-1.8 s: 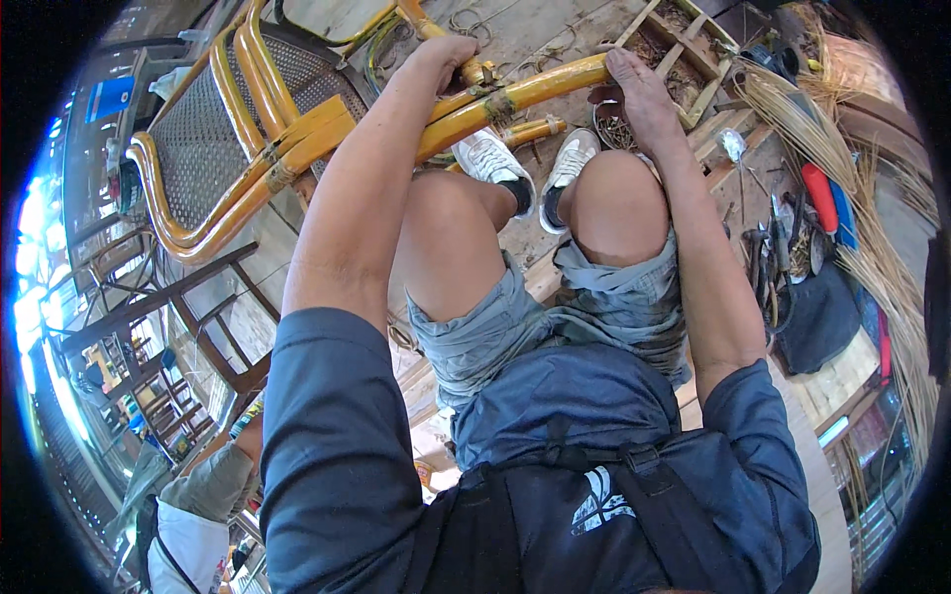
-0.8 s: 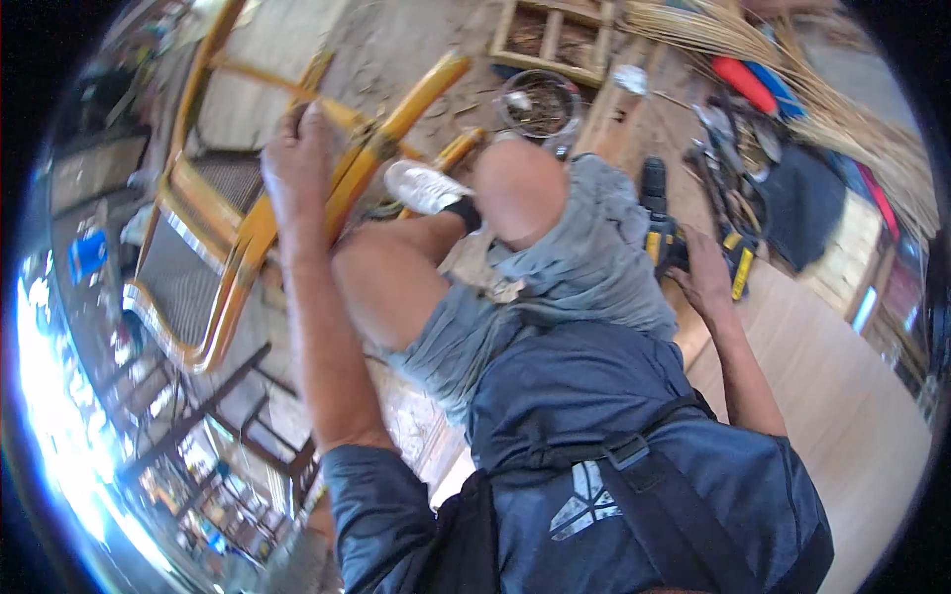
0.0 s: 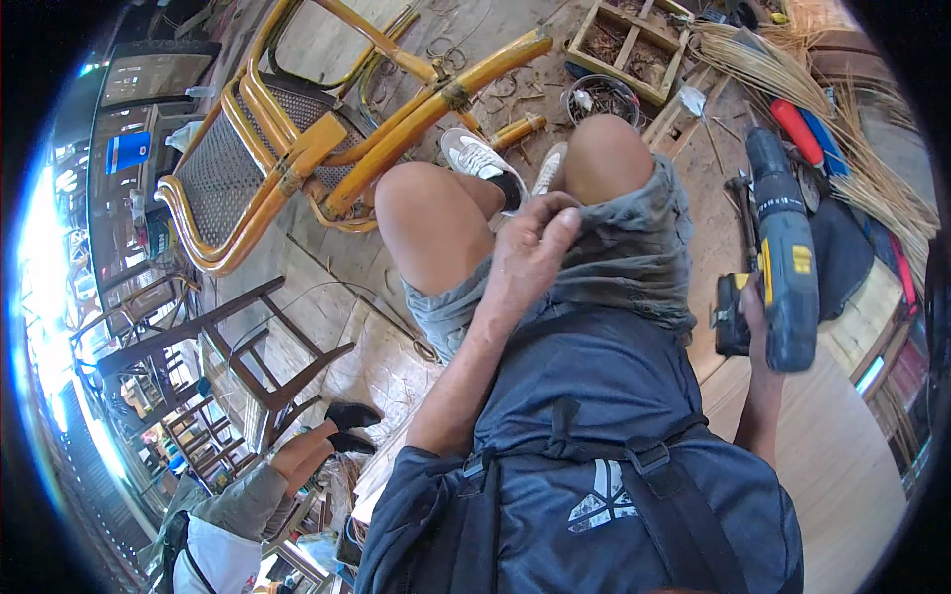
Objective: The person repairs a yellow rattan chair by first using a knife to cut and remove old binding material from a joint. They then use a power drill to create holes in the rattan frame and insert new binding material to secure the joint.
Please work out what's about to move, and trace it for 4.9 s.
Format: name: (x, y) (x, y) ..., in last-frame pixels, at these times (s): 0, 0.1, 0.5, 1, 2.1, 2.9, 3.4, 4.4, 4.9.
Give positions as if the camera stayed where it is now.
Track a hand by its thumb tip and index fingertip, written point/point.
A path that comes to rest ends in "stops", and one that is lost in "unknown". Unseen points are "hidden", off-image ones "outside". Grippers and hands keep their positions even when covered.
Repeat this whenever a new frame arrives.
grey and yellow cordless drill: (783, 252) (773, 243) (605, 160) (586, 189) (559, 151) (534, 109) (513, 83) (625, 160) (607, 167)
left hand: (569, 214)/(576, 206) (587, 194)/(603, 190) (481, 134)/(607, 128) (462, 158)/(565, 153) (457, 140)/(546, 138) (467, 132)/(551, 130) (467, 123)/(572, 139) (447, 127)/(408, 126) (457, 96)/(413, 95)
right hand: (738, 290)/(758, 267) (724, 295)/(739, 266) (623, 269)/(617, 201) (589, 264)/(588, 194) (580, 231)/(566, 187) (582, 228)/(572, 194) (589, 232)/(577, 194) (634, 266)/(637, 243) (614, 258)/(614, 220)

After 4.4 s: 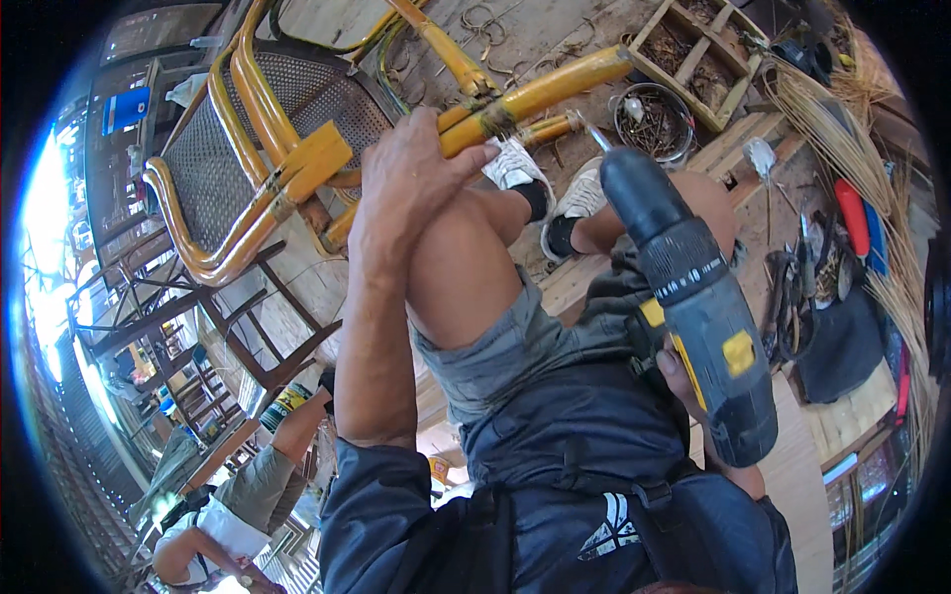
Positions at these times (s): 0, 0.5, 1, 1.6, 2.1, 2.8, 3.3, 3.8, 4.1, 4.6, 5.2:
yellow rattan chair: (312, 141) (335, 126) stops
grey and yellow cordless drill: (701, 309) (671, 304) (626, 312) (623, 315) (614, 314) (637, 308) (641, 285) (665, 323) (643, 302) (626, 292) (593, 304)
left hand: (486, 151)/(437, 136) (512, 141)/(450, 117) (544, 261)/(649, 245) (550, 259)/(651, 260) (545, 262)/(640, 261) (538, 236)/(653, 239) (532, 158)/(655, 208) (556, 237)/(675, 240) (532, 229)/(658, 225) (522, 224)/(653, 228) (483, 255)/(621, 239)
right hand: (662, 355)/(672, 333) (645, 346)/(656, 303) (627, 348)/(631, 299) (632, 348)/(639, 271) (620, 357)/(631, 287) (644, 353)/(653, 302) (653, 347)/(661, 258) (656, 352)/(681, 296) (641, 336)/(658, 287) (626, 331)/(638, 263) (617, 351)/(623, 301)

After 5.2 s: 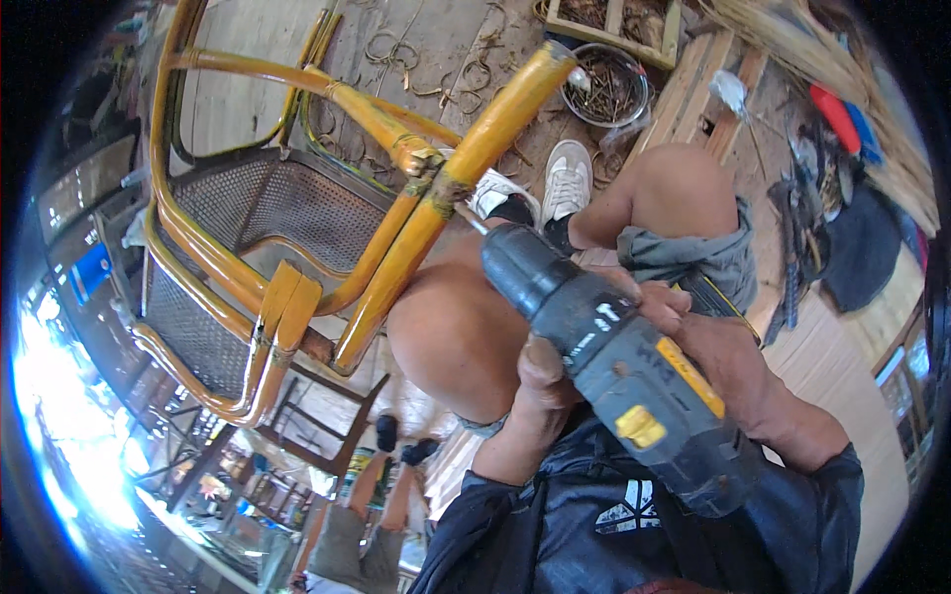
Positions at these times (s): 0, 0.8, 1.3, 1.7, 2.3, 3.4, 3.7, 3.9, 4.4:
grey and yellow cordless drill: (621, 364) (627, 358) (629, 355) (636, 347) (631, 345) (617, 342) (662, 355) (661, 353) (675, 332)
left hand: (498, 375)/(633, 286) (501, 346)/(624, 275) (511, 339)/(634, 262) (493, 336)/(638, 267) (520, 340)/(635, 258) (484, 345)/(638, 285) (549, 364)/(670, 274) (549, 366)/(670, 270) (535, 326)/(667, 247)
right hand: (655, 388)/(650, 337) (647, 382)/(645, 329) (656, 356)/(641, 308) (648, 375)/(653, 327) (640, 372)/(643, 326) (624, 356)/(635, 315) (662, 372)/(672, 337) (668, 378)/(682, 341) (684, 368)/(693, 327)

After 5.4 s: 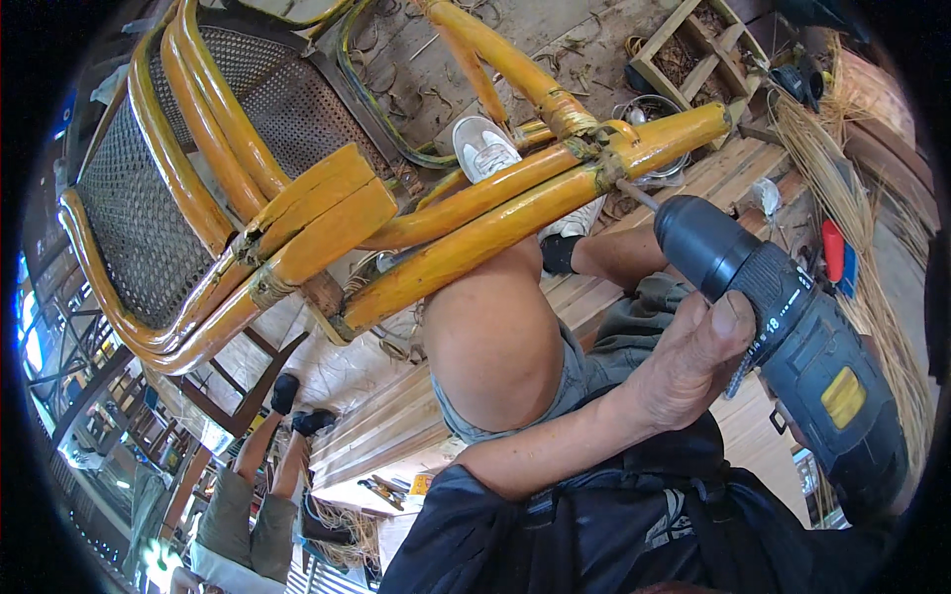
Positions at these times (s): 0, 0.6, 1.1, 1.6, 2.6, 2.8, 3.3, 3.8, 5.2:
grey and yellow cordless drill: (795, 339) (782, 355) (741, 380) (738, 379) (705, 392) (694, 389) (691, 387) (706, 405) (710, 340)
left hand: (721, 323)/(779, 264) (701, 320)/(780, 270) (677, 338)/(752, 296) (689, 332)/(749, 316) (668, 354)/(728, 321) (661, 355)/(720, 323) (636, 351)/(715, 346) (686, 380)/(743, 344) (662, 352)/(657, 348)
right hand: (740, 391)/(743, 357) (747, 389)/(747, 355) (738, 384)/(736, 350) (709, 411)/(720, 343) (687, 417)/(703, 362) (678, 425)/(699, 361) (673, 425)/(690, 355) (694, 414)/(709, 375) (694, 366)/(731, 348)

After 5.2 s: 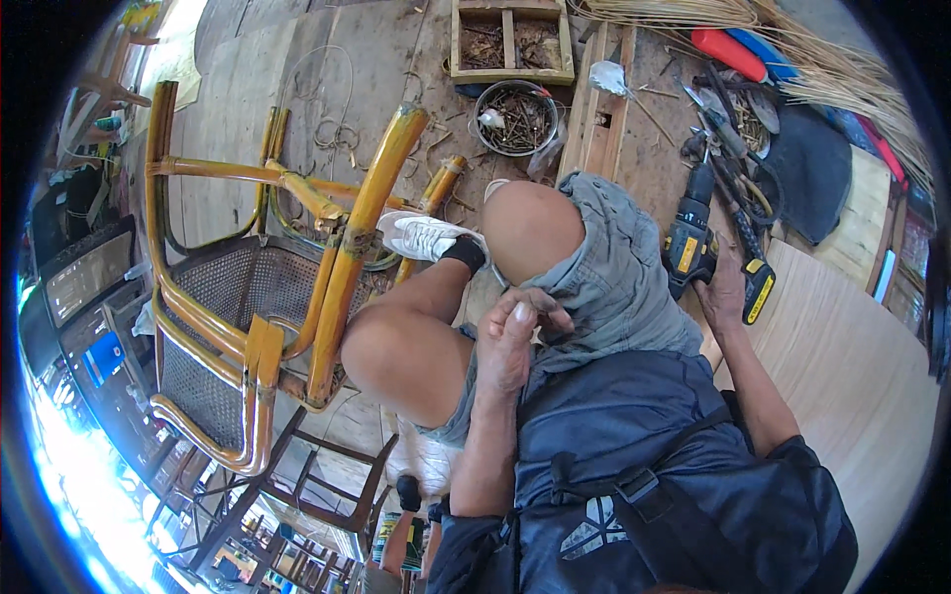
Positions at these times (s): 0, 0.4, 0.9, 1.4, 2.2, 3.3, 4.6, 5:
grey and yellow cordless drill: (692, 245) (714, 231) hidden hidden hidden hidden hidden hidden
small white plastic packet: (492, 119) (492, 119) (492, 119) (492, 119) (529, 117) hidden hidden hidden
left hand: (523, 309)/(551, 304) (581, 326)/(594, 332) (558, 325)/(577, 328) (566, 320)/(585, 326) (575, 328)/(584, 314) stops
right hand: (701, 281)/(720, 237) (636, 197)/(631, 186) (547, 128)/(549, 132) (525, 139)/(533, 135) (545, 120)/(542, 115) (550, 118)/(552, 118) (549, 133)/(554, 134) (525, 123)/(517, 113)

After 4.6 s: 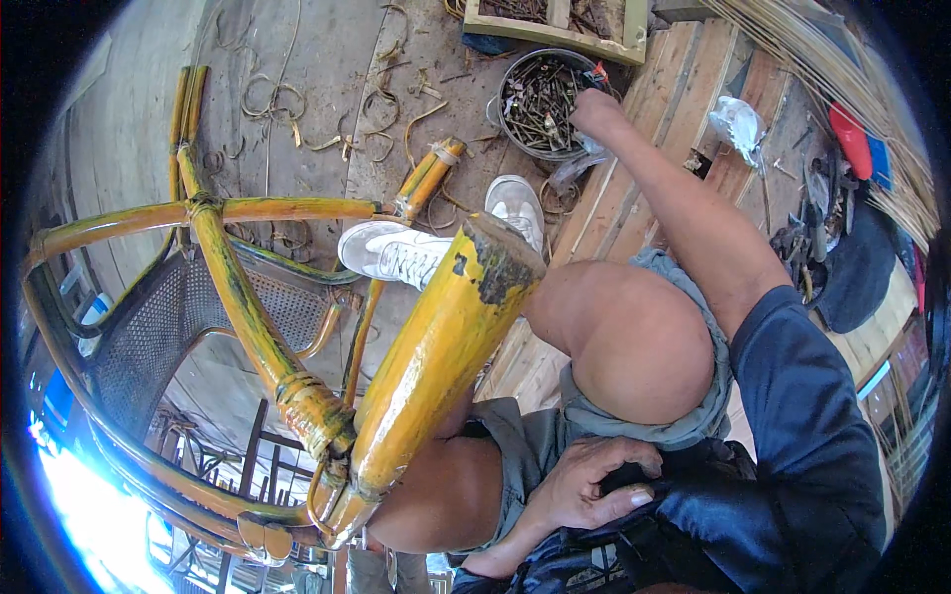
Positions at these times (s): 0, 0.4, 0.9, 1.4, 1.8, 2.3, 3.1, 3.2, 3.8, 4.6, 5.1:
long dark screw: hidden hidden hidden hidden hidden (555, 107) (637, 88) (664, 112) (413, 467) (399, 465) (399, 455)
left hand: (647, 497)/(652, 463) (645, 494)/(650, 463) (643, 493)/(649, 463) (643, 491)/(649, 460) (645, 488)/(652, 460) (652, 489)/(657, 458) (671, 476)/(669, 446) (672, 482)/(671, 451) (662, 515)/(670, 483) (654, 514)/(655, 484) (659, 501)/(659, 469)
right hand: (574, 113)/(578, 114) (551, 99)/(538, 81) (566, 112)/(566, 113) (553, 82)/(552, 80) (546, 88)/(549, 83) (555, 87)/(551, 79) (648, 89)/(637, 74) (698, 117)/(687, 91) (452, 469)/(423, 477) (450, 467)/(404, 484) (436, 454)/(410, 473)

